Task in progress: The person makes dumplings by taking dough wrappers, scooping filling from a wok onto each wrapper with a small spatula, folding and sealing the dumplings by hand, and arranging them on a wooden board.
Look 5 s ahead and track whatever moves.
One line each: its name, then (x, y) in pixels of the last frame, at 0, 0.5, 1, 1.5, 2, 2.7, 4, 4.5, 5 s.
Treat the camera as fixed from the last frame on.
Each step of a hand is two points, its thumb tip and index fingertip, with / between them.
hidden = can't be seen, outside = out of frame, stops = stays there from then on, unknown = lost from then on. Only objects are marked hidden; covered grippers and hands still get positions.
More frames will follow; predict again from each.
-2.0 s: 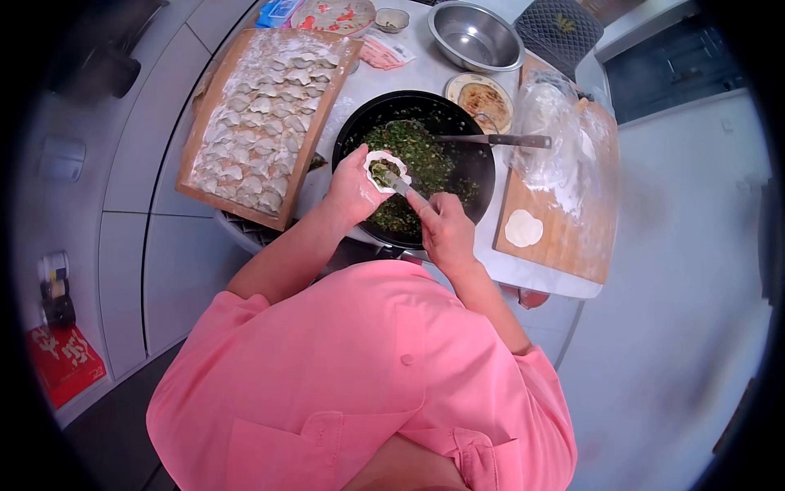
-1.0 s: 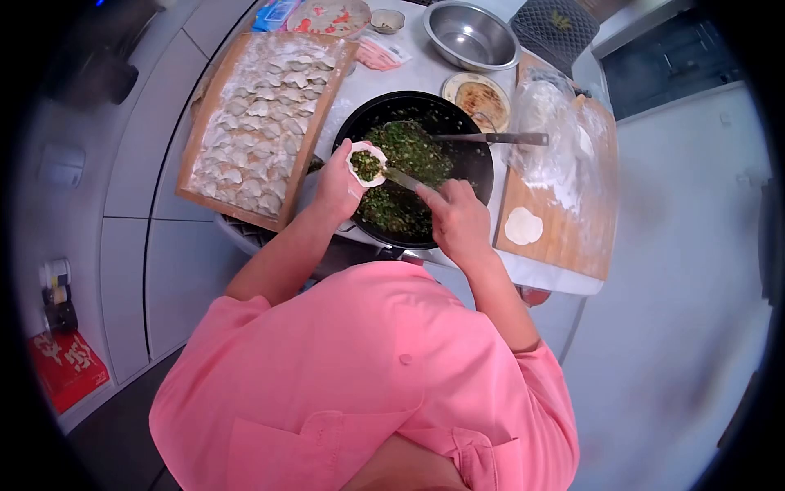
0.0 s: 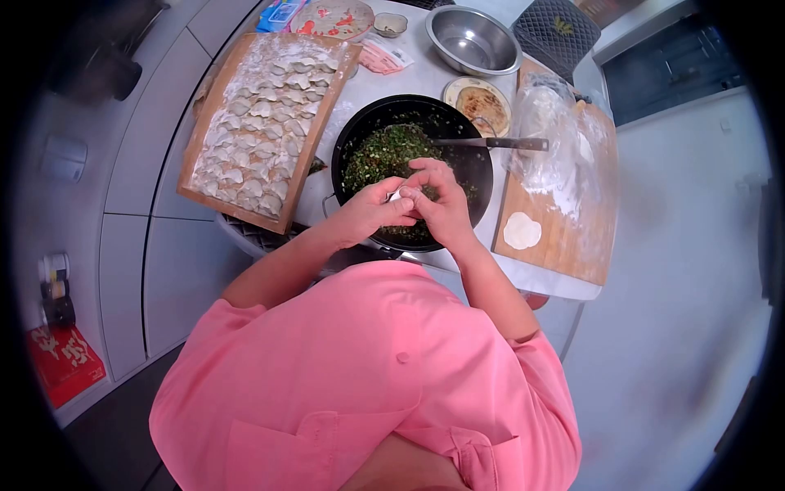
dumpling wrapper: (397, 196) (405, 197) (401, 198) (397, 219) (392, 194) (186, 163) hidden hidden hidden
left hand: (413, 196)/(421, 189) (396, 187)/(411, 171) (400, 190)/(418, 175) (401, 185)/(430, 179) (387, 178)/(399, 167) (186, 158)/(187, 158) (194, 161)/(189, 155) (234, 158)/(232, 146) (249, 172)/(246, 160)
right hand: (410, 195)/(412, 188) (398, 206)/(399, 192) (419, 173)/(393, 218) (414, 184)/(389, 217) (380, 204)/(385, 160) (402, 208)/(412, 182) (546, 239)/(545, 238) (528, 226)/(534, 223) (528, 233)/(534, 232)

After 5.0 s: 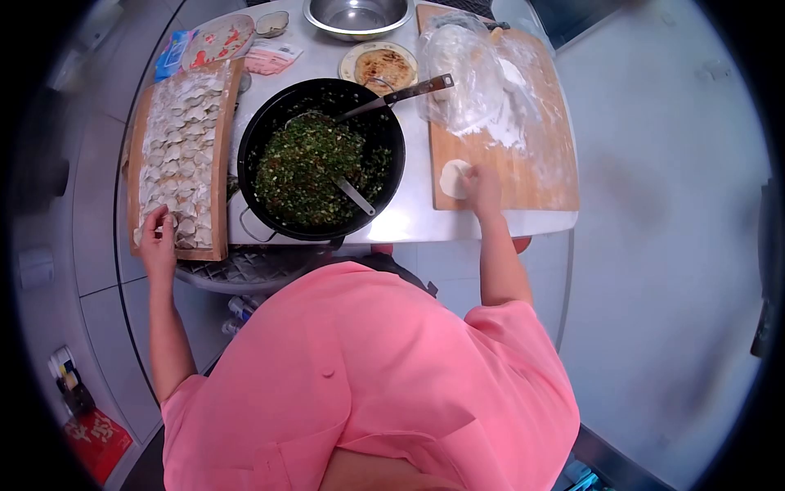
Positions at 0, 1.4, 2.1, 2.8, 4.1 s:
small metal spatula: (356, 196) (343, 167) (328, 165) (343, 177) hidden
dumpling wrapper: (455, 179) (265, 207) (300, 167) (264, 173) (272, 176)
left hand: (168, 217)/(164, 207) (256, 204)/(267, 188) (279, 158)/(298, 150) (248, 161)/(259, 153) (259, 168)/(274, 154)
right hand: (466, 178)/(472, 176) (346, 166)/(346, 166) (334, 178)/(320, 162) (344, 179)/(340, 174) (308, 196)/(294, 171)

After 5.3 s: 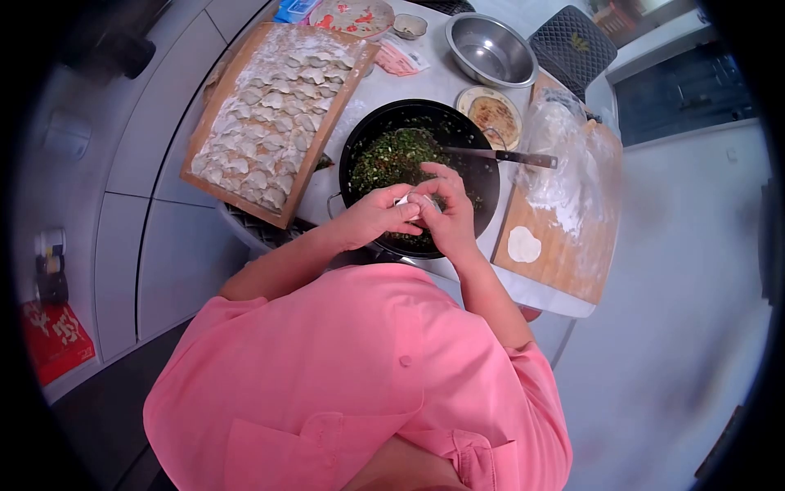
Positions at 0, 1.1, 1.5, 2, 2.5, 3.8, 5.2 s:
dumpling wrapper: (408, 205) (409, 213) (398, 237) (390, 200) (201, 133) hidden hidden
left hand: (418, 203)/(428, 200) (413, 196)/(431, 182) (416, 218)/(437, 197) (381, 193)/(392, 182) (200, 124)/(200, 123) (202, 128)/(200, 121) (523, 250)/(532, 241)
right hand: (417, 199)/(419, 194) (419, 189)/(395, 220) (412, 211)/(393, 230) (386, 209)/(385, 211) (452, 204)/(440, 209) (531, 234)/(534, 232) (531, 247)/(531, 244)

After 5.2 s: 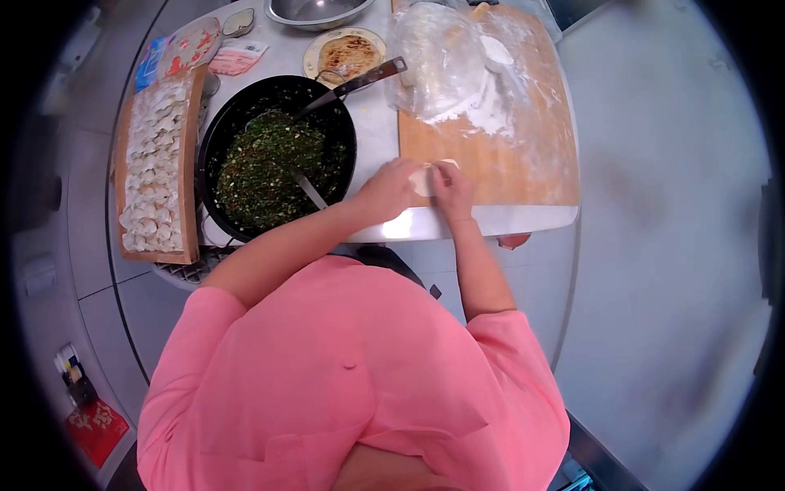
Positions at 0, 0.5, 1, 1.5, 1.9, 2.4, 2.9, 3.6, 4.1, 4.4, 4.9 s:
small metal spatula: (312, 191) (312, 191) (312, 191) (312, 191) (312, 191) (312, 191) (312, 191) hidden hidden hidden (271, 198)
dumpling wrapper: (424, 179) (442, 171) (462, 176) (491, 197) (427, 209) (381, 173) (345, 186) (332, 177) (213, 201) (211, 224) (224, 232)
stack of dough wrappers: hidden (439, 188) (446, 169) (460, 170) stops
left hand: (410, 181)/(420, 166) (416, 171)/(422, 166) (452, 190)/(454, 172) (455, 182)/(453, 180) (430, 185)/(452, 192) (368, 160)/(395, 140) (357, 181)/(380, 156) (315, 168)/(346, 146) (197, 195)/(211, 175) (189, 218)/(201, 204) (201, 225)/(213, 212)
right hand: (436, 171)/(436, 167) (462, 172)/(466, 166) (477, 178)/(479, 171) (511, 191)/(509, 178) (452, 181)/(449, 172) (398, 185)/(401, 174) (377, 198)/(368, 194) (359, 172)/(361, 164) (307, 187)/(309, 180) (312, 177)/(319, 175) (274, 196)/(274, 205)

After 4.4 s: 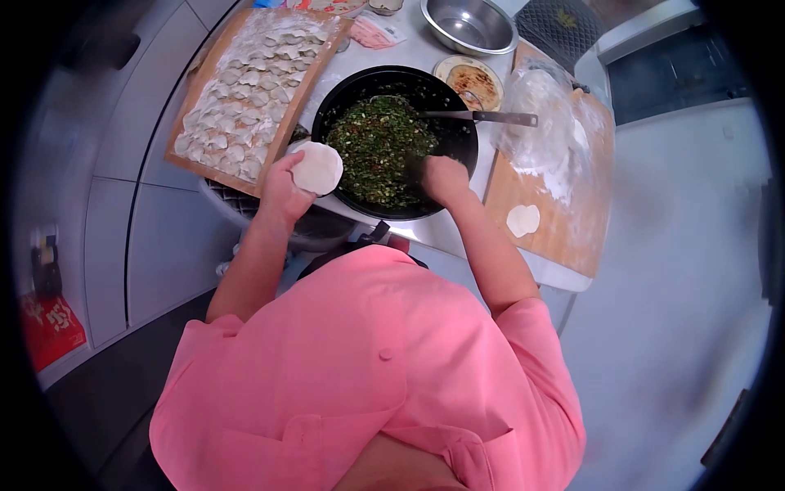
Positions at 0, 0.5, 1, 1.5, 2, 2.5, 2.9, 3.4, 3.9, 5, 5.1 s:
small metal spatula: hidden (384, 173) (371, 148) (383, 150) (394, 152) (370, 143) (370, 150) (384, 146) (378, 140) hidden hidden
dumpling wrapper: (316, 168) (325, 183) (361, 148) (335, 142) (335, 147) (353, 132) (353, 135) (334, 131) (342, 134) (369, 149) (372, 150)
left hand: (302, 151)/(316, 145) (310, 165)/(324, 159) (345, 129)/(365, 125) (334, 135)/(342, 122) (319, 126)/(338, 122) (327, 108)/(354, 107) (326, 110)/(357, 111) (304, 109)/(335, 104) (315, 111)/(346, 109) (348, 112)/(385, 120) (362, 125)/(389, 130)
right hand: (429, 173)/(432, 174) (388, 173)/(383, 181) (398, 180)/(384, 154) (423, 172)/(420, 167) (408, 156)/(400, 159) (399, 180)/(378, 148) (401, 182)/(378, 152) (417, 187)/(400, 155) (412, 173)/(393, 147) (388, 176)/(388, 164) (387, 172)/(390, 163)

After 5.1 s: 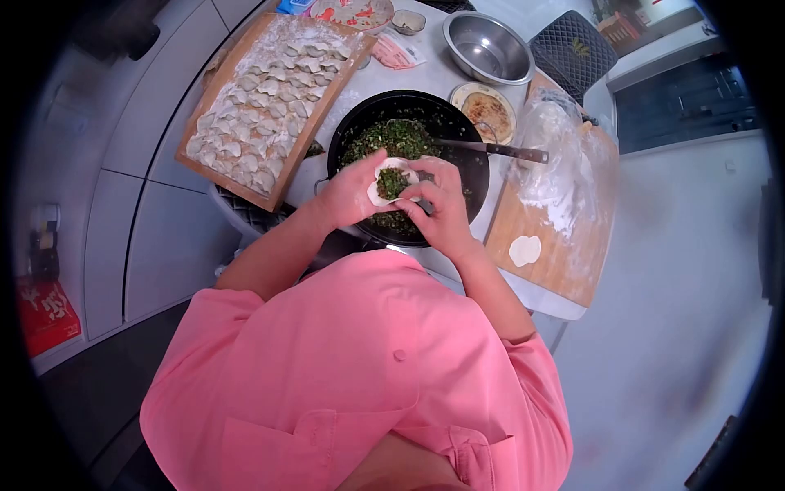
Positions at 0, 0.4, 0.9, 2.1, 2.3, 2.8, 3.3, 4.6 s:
dumpling wrapper: (392, 182) (404, 196) (411, 204) (399, 226) (398, 205) (330, 167) (213, 96) hidden
left hand: (386, 157)/(410, 162) (412, 196)/(423, 189) (404, 189)/(425, 196) (402, 193)/(432, 192) (387, 186)/(412, 164) (325, 159)/(337, 154) (213, 93)/(214, 90) (212, 86)/(210, 81)
right hand: (405, 204)/(410, 196) (412, 195)/(415, 187) (405, 223)/(408, 195) (412, 199)/(392, 213) (409, 195)/(394, 209) (374, 213)/(398, 159) (406, 197)/(416, 180) (532, 254)/(531, 259)

